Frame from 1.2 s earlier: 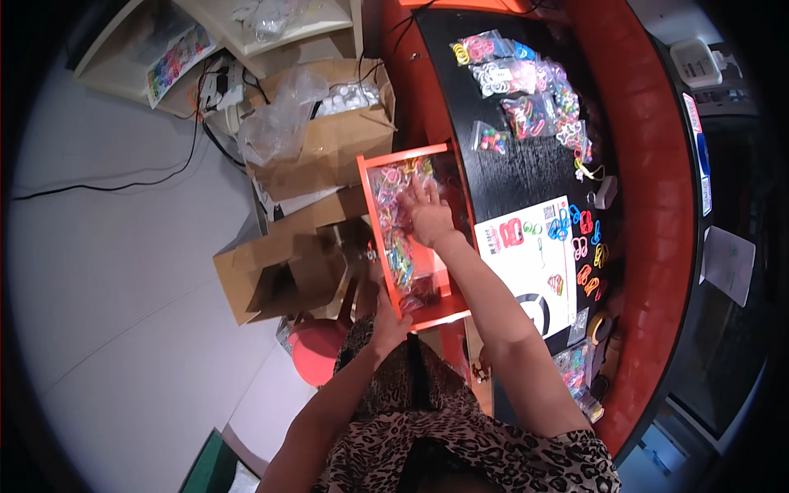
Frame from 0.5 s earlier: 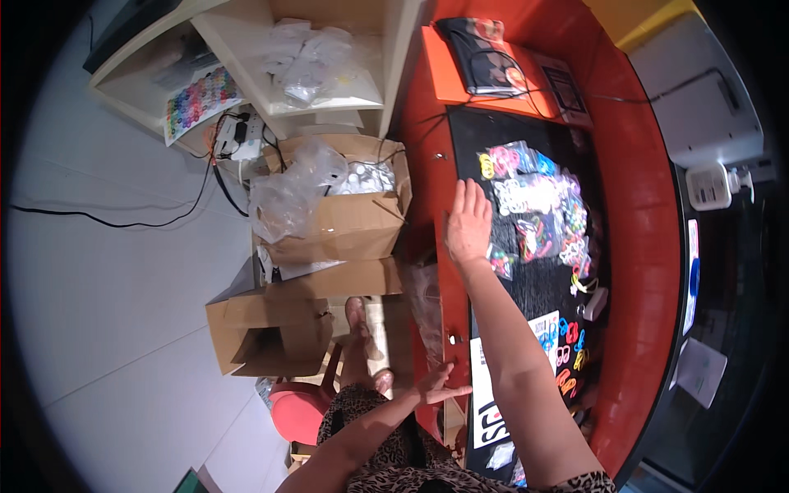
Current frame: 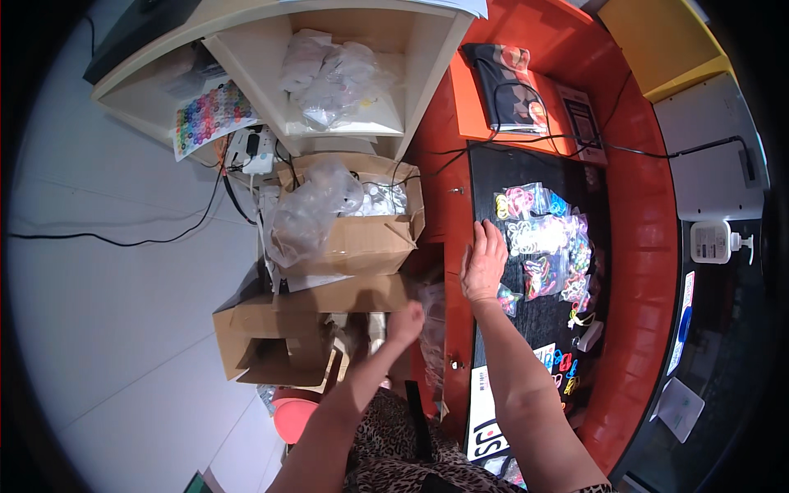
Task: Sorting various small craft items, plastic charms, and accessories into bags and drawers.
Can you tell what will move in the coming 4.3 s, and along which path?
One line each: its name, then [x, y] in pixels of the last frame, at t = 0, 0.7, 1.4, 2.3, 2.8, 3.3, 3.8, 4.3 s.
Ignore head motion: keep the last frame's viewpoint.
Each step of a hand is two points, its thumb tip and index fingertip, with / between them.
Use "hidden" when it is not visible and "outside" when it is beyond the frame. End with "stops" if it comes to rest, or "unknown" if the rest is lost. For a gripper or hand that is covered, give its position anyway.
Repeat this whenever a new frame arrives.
left hand: [416, 309]/[413, 309] [440, 202]/[438, 194] [443, 199]/[440, 193] [447, 186]/[444, 179] [449, 186]/[445, 185] [449, 188]/[443, 195] stops

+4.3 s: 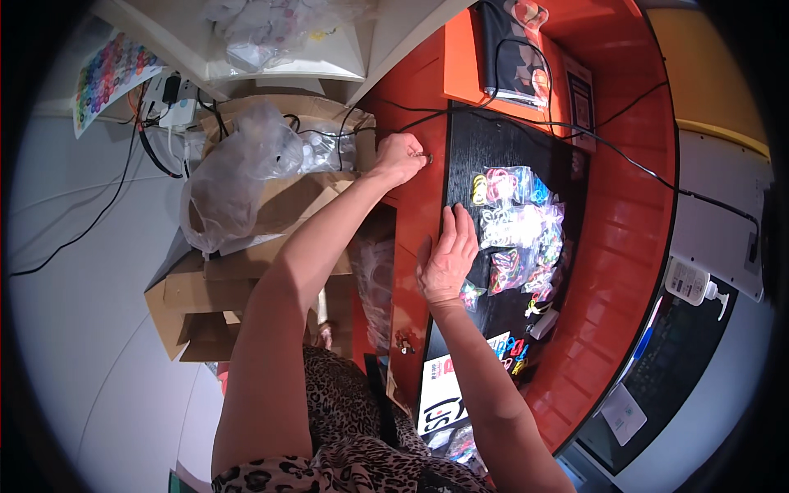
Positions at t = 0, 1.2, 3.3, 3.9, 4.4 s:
left hand: [422, 159]/[418, 156] [416, 163]/[413, 155] [230, 361]/[227, 356] [279, 365]/[273, 359] [318, 362]/[317, 356]
right hand: [432, 241]/[450, 208] [423, 241]/[445, 209] [396, 249]/[408, 233] [363, 417]/[361, 417] [321, 447]/[311, 444]

